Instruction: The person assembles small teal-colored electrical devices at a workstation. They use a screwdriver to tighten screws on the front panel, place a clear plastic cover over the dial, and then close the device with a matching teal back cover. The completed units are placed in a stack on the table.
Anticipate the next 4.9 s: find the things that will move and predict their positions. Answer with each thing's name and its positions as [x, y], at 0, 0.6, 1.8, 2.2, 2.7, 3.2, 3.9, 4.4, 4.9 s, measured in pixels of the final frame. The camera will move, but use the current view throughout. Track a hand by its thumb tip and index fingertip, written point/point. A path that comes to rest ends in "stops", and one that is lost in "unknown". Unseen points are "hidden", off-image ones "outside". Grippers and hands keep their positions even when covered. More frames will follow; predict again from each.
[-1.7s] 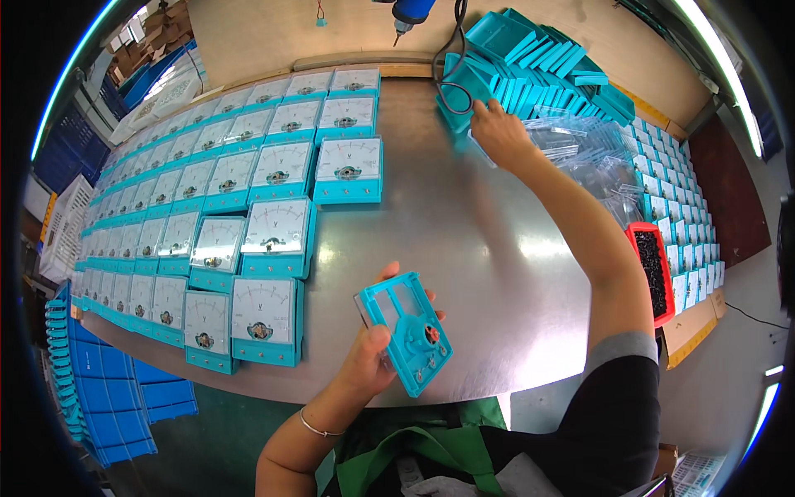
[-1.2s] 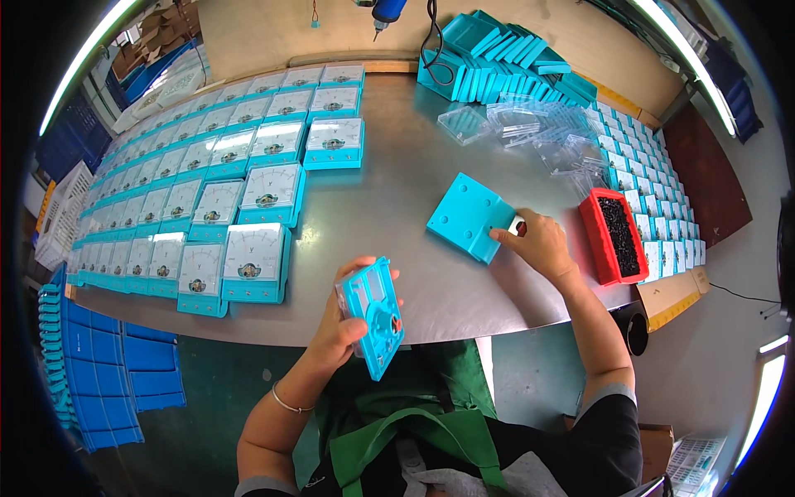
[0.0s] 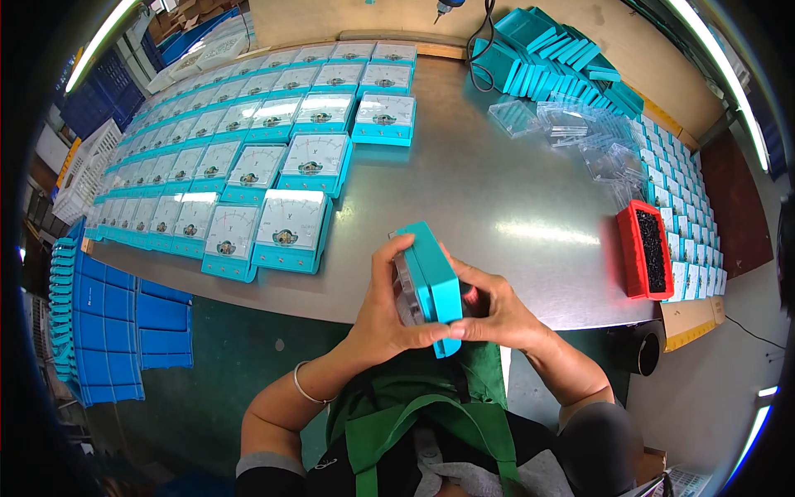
teal voltmeter with white dial: [414, 292] [419, 272] [368, 162] stops
teal back cover: [437, 281] [438, 255] hidden hidden hidden hidden hidden hidden hidden
red-handled screwdriver: [470, 296] [485, 314] [591, 277] [572, 280] [544, 284] [509, 288] [529, 284] [528, 196] hidden
teal voltmeter with white dial: hidden hidden [678, 278] [678, 278] [691, 283] [458, 250] [474, 297] [462, 275] [468, 280]
clear plastic dial cover: [513, 117] [513, 117] [513, 117] [513, 117] [513, 117] [513, 117] [513, 117] [513, 117] [485, 171]
left hand: [448, 335]/[407, 237] [455, 304]/[408, 237] [353, 201]/[370, 168] [408, 255]/[426, 215] [418, 297]/[433, 274] [432, 246]/[453, 243] [463, 311]/[466, 293] [452, 302]/[453, 280] [455, 314]/[459, 289]
right hand: [448, 335]/[439, 252] [450, 334]/[464, 268] [583, 269]/[590, 260] [657, 298]/[670, 285] [690, 299]/[692, 300] [505, 287]/[502, 273] [543, 268]/[534, 260] [546, 160]/[534, 159] [489, 191]/[491, 186]

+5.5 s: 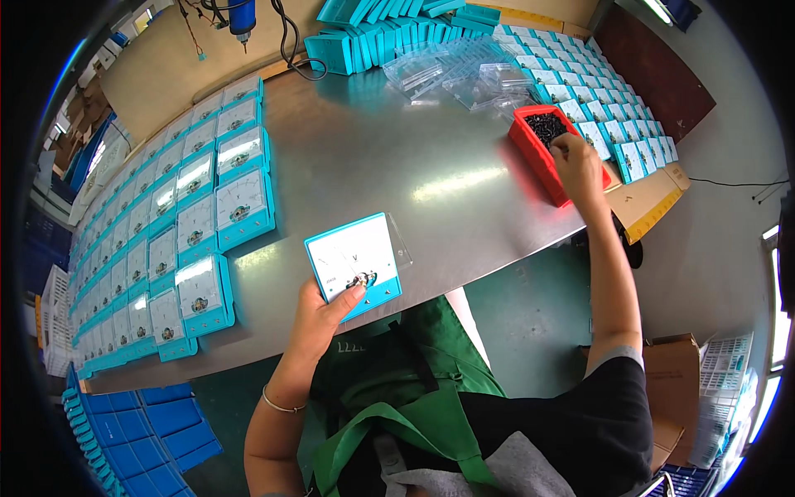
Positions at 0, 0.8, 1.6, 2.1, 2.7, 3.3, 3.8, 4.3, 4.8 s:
red-handled screwdriver: hidden [475, 210] [393, 253] [389, 231] [385, 232] [386, 227] [381, 223] [427, 234] [383, 261]
teal voltmeter with white dial: [354, 266] [301, 265] [292, 271] [296, 242] [312, 242] [309, 245] [285, 277] [296, 302] [322, 292]
clear plastic dial cover: [388, 244] [388, 244] [388, 244] [388, 244] [388, 244] [388, 244] [388, 244] [376, 229] [331, 274]
small black adjusting screw: hidden hidden hidden [352, 270] [356, 268] [361, 269] [365, 270] [376, 247] hidden
left hand: [361, 285]/[358, 264] [311, 285]/[308, 260] [310, 290]/[309, 265] [299, 258]/[301, 235] [317, 252]/[318, 232] [323, 252]/[321, 235] [298, 284]/[297, 268] [311, 318]/[310, 294] [288, 292]/[329, 277]
right hand: [549, 152]/[549, 149] [460, 215]/[451, 206] [391, 272]/[389, 263] [365, 197]/[357, 185] [374, 201]/[368, 195] [374, 198]/[375, 193] [354, 205]/[353, 194] [402, 267]/[391, 221] [365, 301]/[344, 262]

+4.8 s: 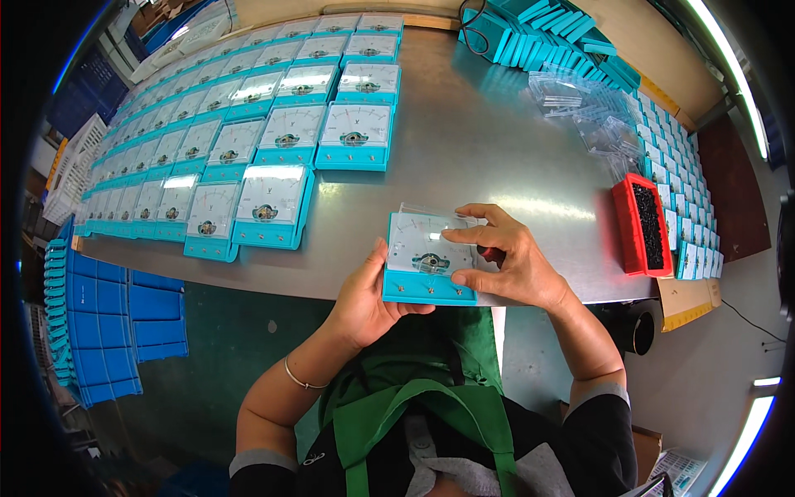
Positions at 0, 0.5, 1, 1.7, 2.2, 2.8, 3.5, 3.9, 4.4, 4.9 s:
red-handled screwdriver: [492, 253] [488, 283] hidden hidden [505, 324] [505, 129] hidden hidden [530, 120] [564, 247]
teal voltmeter with white dial: [430, 258] [434, 272] [450, 291] [447, 296] [444, 287] [419, 226] [431, 230] [429, 229] [430, 231] [423, 245]
clear plastic dial cover: [434, 242] [436, 259] [453, 278] [450, 284] [447, 275] hidden hidden hidden hidden hidden
teal back cover: hidden hidden hidden hidden hidden hidden hidden [426, 57] [470, 83] [503, 184]
teal back cover: hidden hidden hidden hidden hidden hidden hidden hidden [496, 66] [532, 132]
teal back cover: hidden hidden hidden hidden [480, 31] [480, 31] [480, 31] [466, 44] stops
left hand: [374, 240]/[423, 244] [427, 285]/[436, 259] [437, 309]/[451, 278] [427, 316]/[449, 283] [436, 309]/[446, 271] [419, 230]/[407, 168] [427, 226]/[428, 177] [421, 228]/[425, 174] [423, 229]/[431, 178] [417, 251]/[420, 186]
right hand: [458, 283]/[451, 237] [463, 298]/[453, 259] [446, 316]/[439, 302] [445, 324]/[440, 308] [486, 300]/[468, 293] [495, 128]/[496, 115] [551, 90]/[552, 86] [498, 79]/[492, 68] [487, 116]/[485, 90] [545, 189]/[533, 206]

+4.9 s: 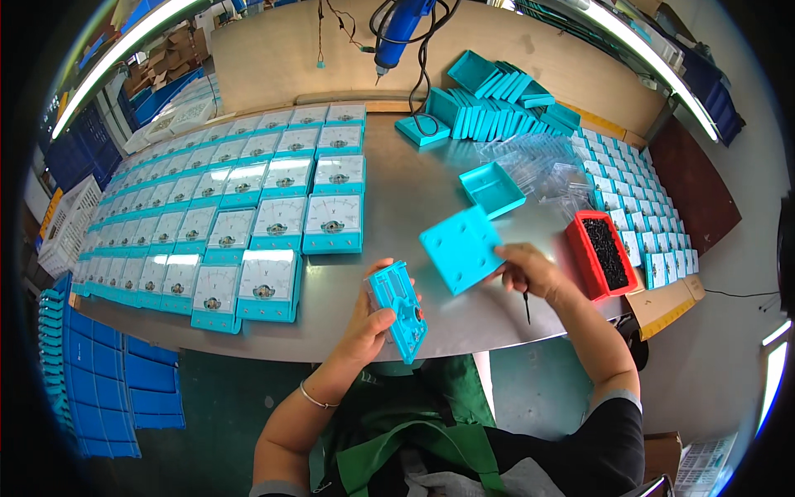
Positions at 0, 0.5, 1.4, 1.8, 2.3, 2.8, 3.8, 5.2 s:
red-handled screwdriver: [524, 292] [497, 303] [428, 329] [420, 309] [405, 225] [443, 249] [524, 303] [652, 305]
teal voltmeter with white dial: [397, 311] [370, 340] [379, 326] [369, 311] [329, 285] stops
teal back cover: [462, 250] [431, 292] [400, 316] [378, 286] hidden hidden hidden hidden
left hand: [391, 315]/[390, 263] [363, 345]/[364, 286] [415, 361]/[367, 278] [403, 345]/[365, 297] [351, 330]/[354, 282] [348, 338]/[350, 289] [414, 381]/[434, 346] [395, 363]/[406, 342]
right hand: [498, 247]/[491, 263] [451, 316]/[424, 267] [412, 370]/[396, 297] [391, 325]/[397, 295] [357, 190]/[369, 199] [346, 148]/[360, 160] [481, 306]/[482, 292] [629, 277]/[636, 273]

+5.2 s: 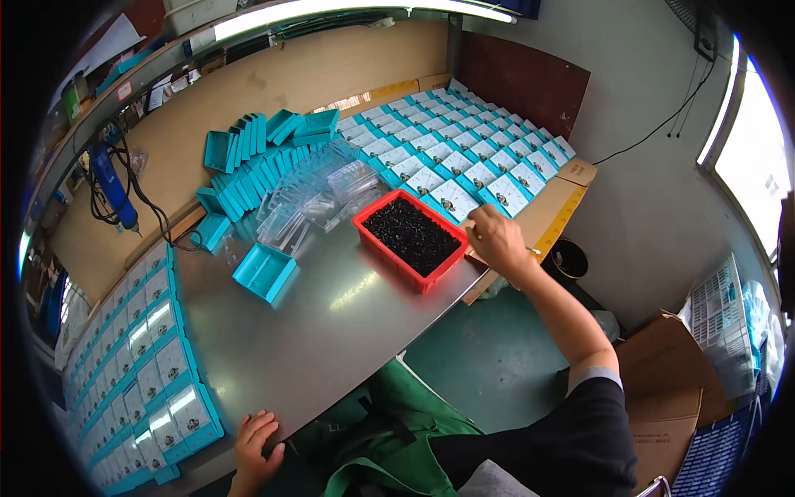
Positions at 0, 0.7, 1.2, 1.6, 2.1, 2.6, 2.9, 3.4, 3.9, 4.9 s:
red-handled screwdriver: [515, 244] [480, 243] [330, 332] [276, 345] [264, 332] [263, 249] [313, 318] [329, 315] [347, 311] [288, 318]
teal voltmeter with white dial: hidden [427, 216] [294, 362] [273, 373] [275, 367] [277, 370] [319, 397] [244, 369] stops
clear plastic dial cover: [240, 240] [240, 240] [240, 240] [240, 240] [240, 240] [232, 259] [260, 358] [295, 342] stops
left hand: [282, 447]/[276, 428] [338, 359]/[353, 345] [295, 375]/[299, 358] [273, 384]/[278, 368] [283, 382]/[279, 366] [287, 388]/[282, 371] [318, 421]/[315, 397] [250, 385]/[252, 366] stops
right hand: [467, 234]/[474, 225] [466, 239]/[463, 229] [321, 330]/[320, 326] [267, 346]/[275, 329] [253, 315]/[255, 310] [237, 280]/[240, 272] [290, 363]/[280, 355] [423, 244]/[424, 239] [345, 317]/[337, 312] [282, 341]/[275, 327]

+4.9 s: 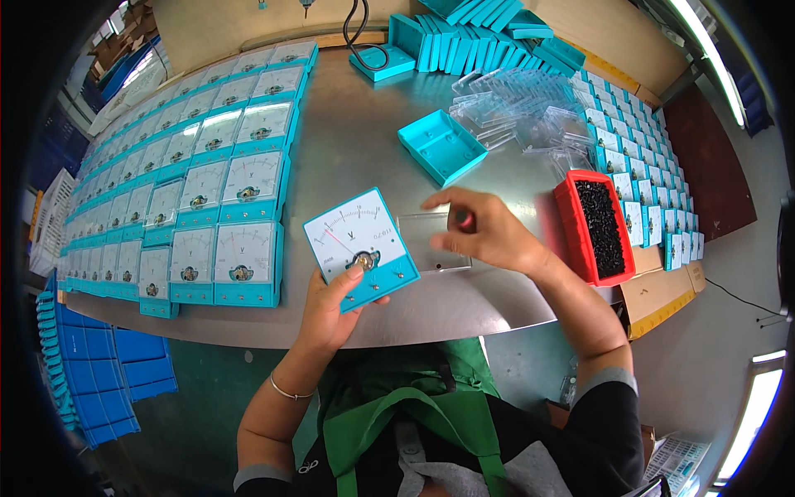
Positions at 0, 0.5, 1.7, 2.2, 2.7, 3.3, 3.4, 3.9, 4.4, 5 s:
red-handled screwdriver: [465, 221] [476, 243] [477, 258] [494, 262] [463, 273] [475, 268] [478, 266] [481, 272] [474, 268] [464, 255]
teal voltmeter with white dial: [361, 248] [386, 226] [376, 271] [408, 273] [407, 284] [415, 269] [416, 271] stops
clear plastic dial cover: [434, 242] [434, 242] [444, 249] [434, 247] [409, 268] stops
left hand: [359, 265]/[367, 246] [378, 235]/[390, 220] [372, 293]/[373, 263] [365, 267]/[399, 261] [356, 270]/[400, 267] [412, 283]/[412, 250] [411, 283]/[409, 250] [414, 284]/[412, 252] [411, 283]/[411, 253] [408, 289]/[409, 260]
right hand: [440, 241]/[438, 219] [459, 231]/[447, 227] [468, 277]/[449, 227] [474, 296]/[464, 242] [445, 308]/[425, 260] [490, 223]/[479, 209] [488, 226]/[478, 214] [476, 252]/[479, 237] [470, 253]/[475, 244] [446, 254]/[443, 246]

